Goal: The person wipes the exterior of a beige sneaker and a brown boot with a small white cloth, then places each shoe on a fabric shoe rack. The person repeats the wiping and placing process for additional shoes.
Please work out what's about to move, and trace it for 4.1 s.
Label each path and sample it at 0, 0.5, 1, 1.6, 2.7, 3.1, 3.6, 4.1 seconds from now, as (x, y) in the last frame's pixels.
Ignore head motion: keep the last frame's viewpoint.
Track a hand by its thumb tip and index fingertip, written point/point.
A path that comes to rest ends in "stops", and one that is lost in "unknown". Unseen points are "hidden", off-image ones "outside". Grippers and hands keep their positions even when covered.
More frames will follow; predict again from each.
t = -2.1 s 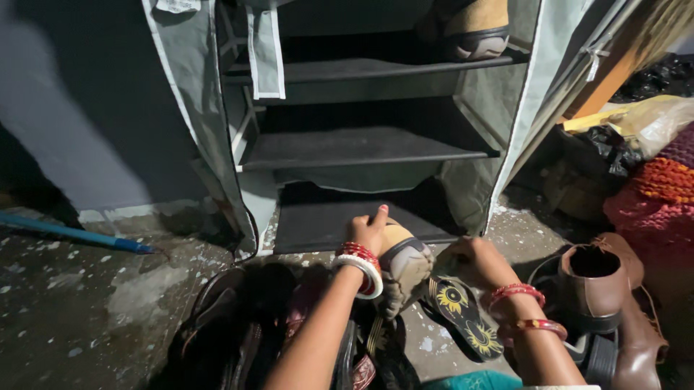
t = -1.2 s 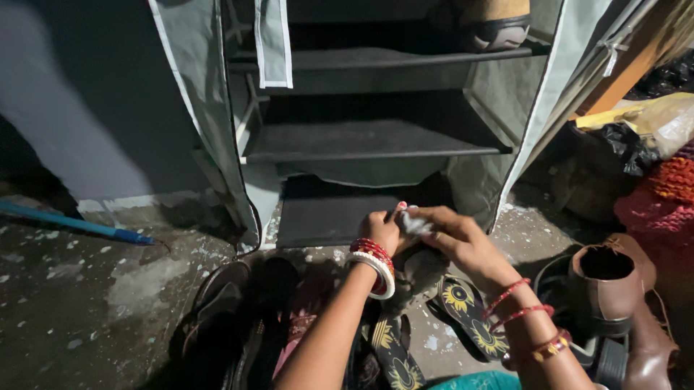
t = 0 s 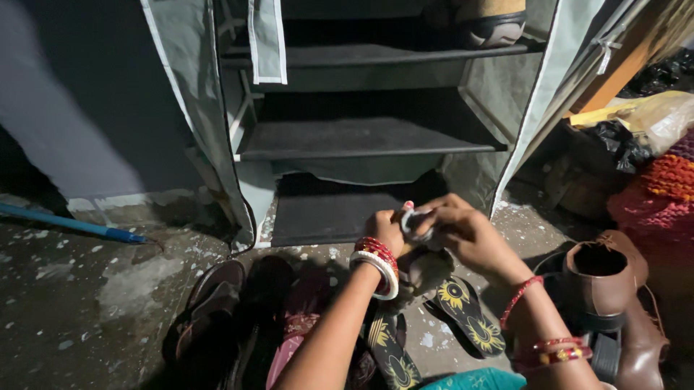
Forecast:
beige sneaker: (421, 269) (424, 265) (420, 265) (413, 268) (420, 255) (420, 255) (412, 250) (392, 233)
small white cloth: (414, 225) (424, 216) (419, 222) (402, 236) (454, 229) (465, 229) (429, 232) (423, 284)
left hand: (410, 205)/(404, 225) (409, 205)/(400, 228) (417, 219)/(408, 221) (370, 200)/(377, 203) (397, 196)/(395, 216) (417, 205)/(405, 222) (401, 206)/(392, 212) (367, 192)/(355, 207)
right hand: (444, 244)/(428, 229) (433, 229)/(430, 221) (435, 236)/(432, 203) (424, 244)/(401, 229) (454, 240)/(445, 219) (460, 231)/(450, 208) (442, 221)/(429, 197) (427, 289)/(421, 278)

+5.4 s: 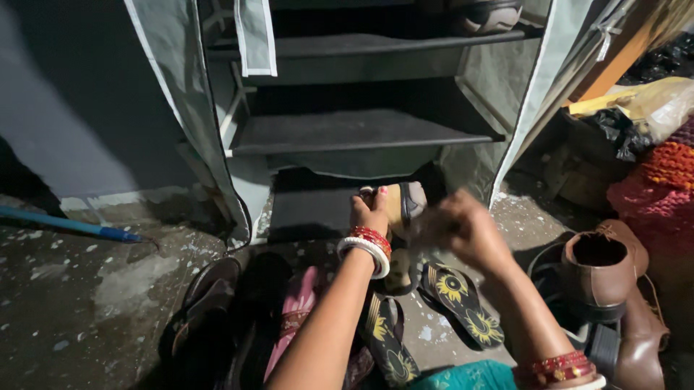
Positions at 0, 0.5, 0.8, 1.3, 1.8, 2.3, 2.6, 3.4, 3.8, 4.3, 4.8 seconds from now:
beige sneaker: (399, 225) (406, 239) (408, 251) (395, 248) (399, 251) (374, 253) (374, 255) (420, 263) (420, 256) (438, 243) (459, 202)
small white cloth: (425, 227) (426, 228) (408, 223) (418, 201) (443, 251) (407, 245) (428, 240) (452, 283) (469, 315) stops
left hand: (385, 190)/(367, 199) (392, 195)/(389, 208) (392, 197)/(393, 211) (374, 200)/(372, 213) (384, 208)/(386, 223) (350, 211)/(359, 223) (349, 213)/(354, 228) (426, 245)/(426, 238) (433, 262)/(425, 235) (464, 282)/(462, 260) (488, 285)/(486, 239)
right hand: (433, 243)/(425, 223) (450, 227)/(426, 206) (437, 229)/(412, 213) (435, 208)/(423, 195) (431, 250)/(420, 240) (411, 248)/(402, 240) (428, 237)/(425, 237) (450, 276)/(445, 263) (449, 242)/(446, 219) (452, 294)/(452, 231) (472, 283)/(497, 227)

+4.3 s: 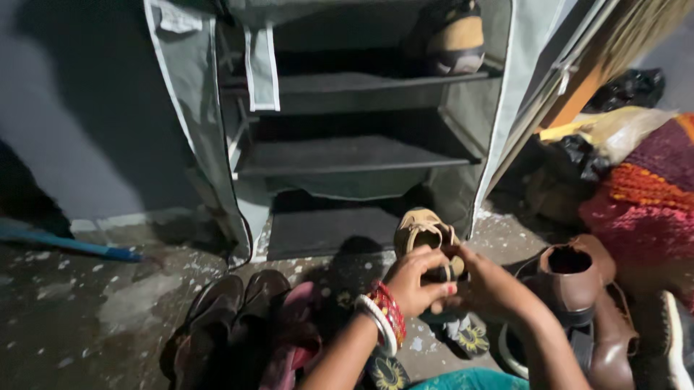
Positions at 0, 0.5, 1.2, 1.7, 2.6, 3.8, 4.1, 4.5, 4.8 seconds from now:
beige sneaker: (428, 255) (447, 217) (427, 133) (400, 63) (397, 50) (389, 66) (394, 71) (409, 68) (411, 66)
beige sneaker: (451, 39) (451, 39) (451, 39) (451, 39) (451, 39) (457, 57) (456, 64) stops
left hand: (453, 291)/(450, 270) (473, 291)/(469, 249) (468, 230)/(412, 127) (434, 144)/(373, 73) (420, 104)/(374, 65) (402, 108)/(365, 59) (408, 109)/(369, 59) (429, 105)/(384, 57) (427, 103)/(386, 52)
right hand: (442, 303)/(441, 243) (460, 292)/(481, 239) (446, 234)/(464, 176) (419, 142)/(435, 87) (403, 80)/(416, 52) (452, 81)/(486, 35) (437, 91)/(485, 39) (443, 87)/(486, 35) (442, 86)/(487, 34)

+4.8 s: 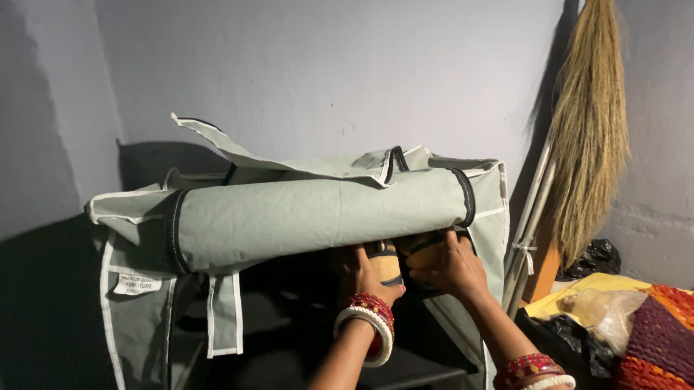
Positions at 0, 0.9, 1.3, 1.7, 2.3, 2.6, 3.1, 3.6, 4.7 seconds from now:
left hand: (402, 289)/(354, 242) (405, 281)/(358, 252) (408, 309)/(368, 283) (419, 373)/(392, 354) outside outside outside outside outside
right hand: (414, 275)/(445, 226) (420, 287)/(461, 231) (429, 316)/(463, 261) outside/(440, 345) outside outside outside outside outside

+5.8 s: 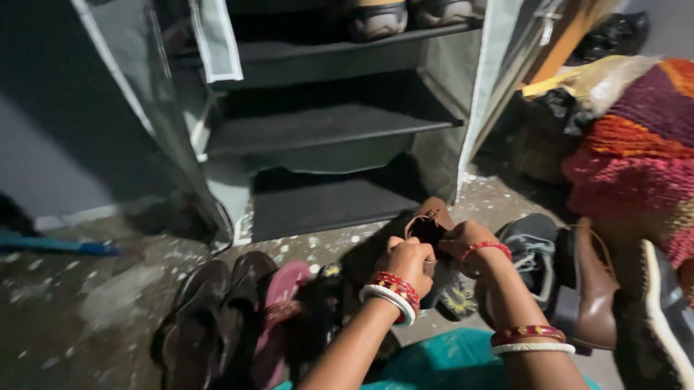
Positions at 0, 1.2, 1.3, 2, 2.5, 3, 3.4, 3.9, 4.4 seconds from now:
small white cloth: (450, 243) (392, 223) (390, 219) (404, 218) (380, 207) (429, 194) (456, 173) (464, 177) (450, 167)
brown leather boot: (429, 233) (383, 293) (383, 293) (379, 268) (403, 213) (403, 230) (412, 240) (419, 246) (411, 236)
left hand: (422, 275)/(430, 267) (396, 230)/(390, 215) (397, 230)/(391, 216) (357, 276)/(353, 273) (373, 252)/(376, 243) (368, 257)/(378, 220) (373, 260)/(390, 224) (380, 261)/(398, 224) (376, 250)/(380, 219)
right hand: (438, 245)/(446, 243) (409, 223)/(401, 211) (407, 222)/(399, 211) (410, 226)/(405, 214) (406, 232)/(389, 209) (441, 219)/(434, 188) (451, 196)/(450, 169) (455, 186)/(456, 164) (441, 187)/(442, 159)

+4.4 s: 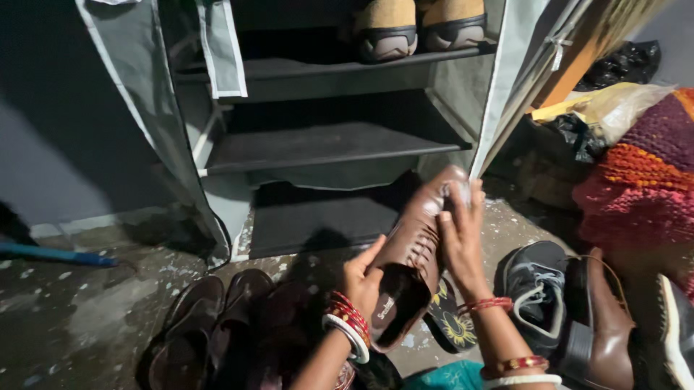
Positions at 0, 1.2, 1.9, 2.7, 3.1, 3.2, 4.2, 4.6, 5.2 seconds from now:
small white cloth: (455, 193) (403, 215) (378, 245) (447, 198) (392, 223) (393, 223) (390, 225) (362, 219) (384, 247)
brown leather boot: (413, 258) (391, 250) (393, 277) (411, 267) (380, 253) (380, 250) (368, 218) (354, 222) (357, 223)
left hand: (376, 271)/(382, 239) (365, 246)/(368, 239) (365, 251)/(370, 240) (392, 228)/(386, 260) (341, 214)/(360, 226) (334, 211)/(355, 226) (378, 221)/(364, 207) (361, 231)/(350, 217) (363, 228)/(346, 216)
right hand: (445, 211)/(447, 183) (408, 227)/(400, 204) (378, 252)/(386, 254) (454, 203)/(446, 201) (396, 231)/(382, 224) (402, 220)/(385, 220) (391, 254)/(395, 221) (380, 258)/(376, 223) (391, 280)/(396, 260)

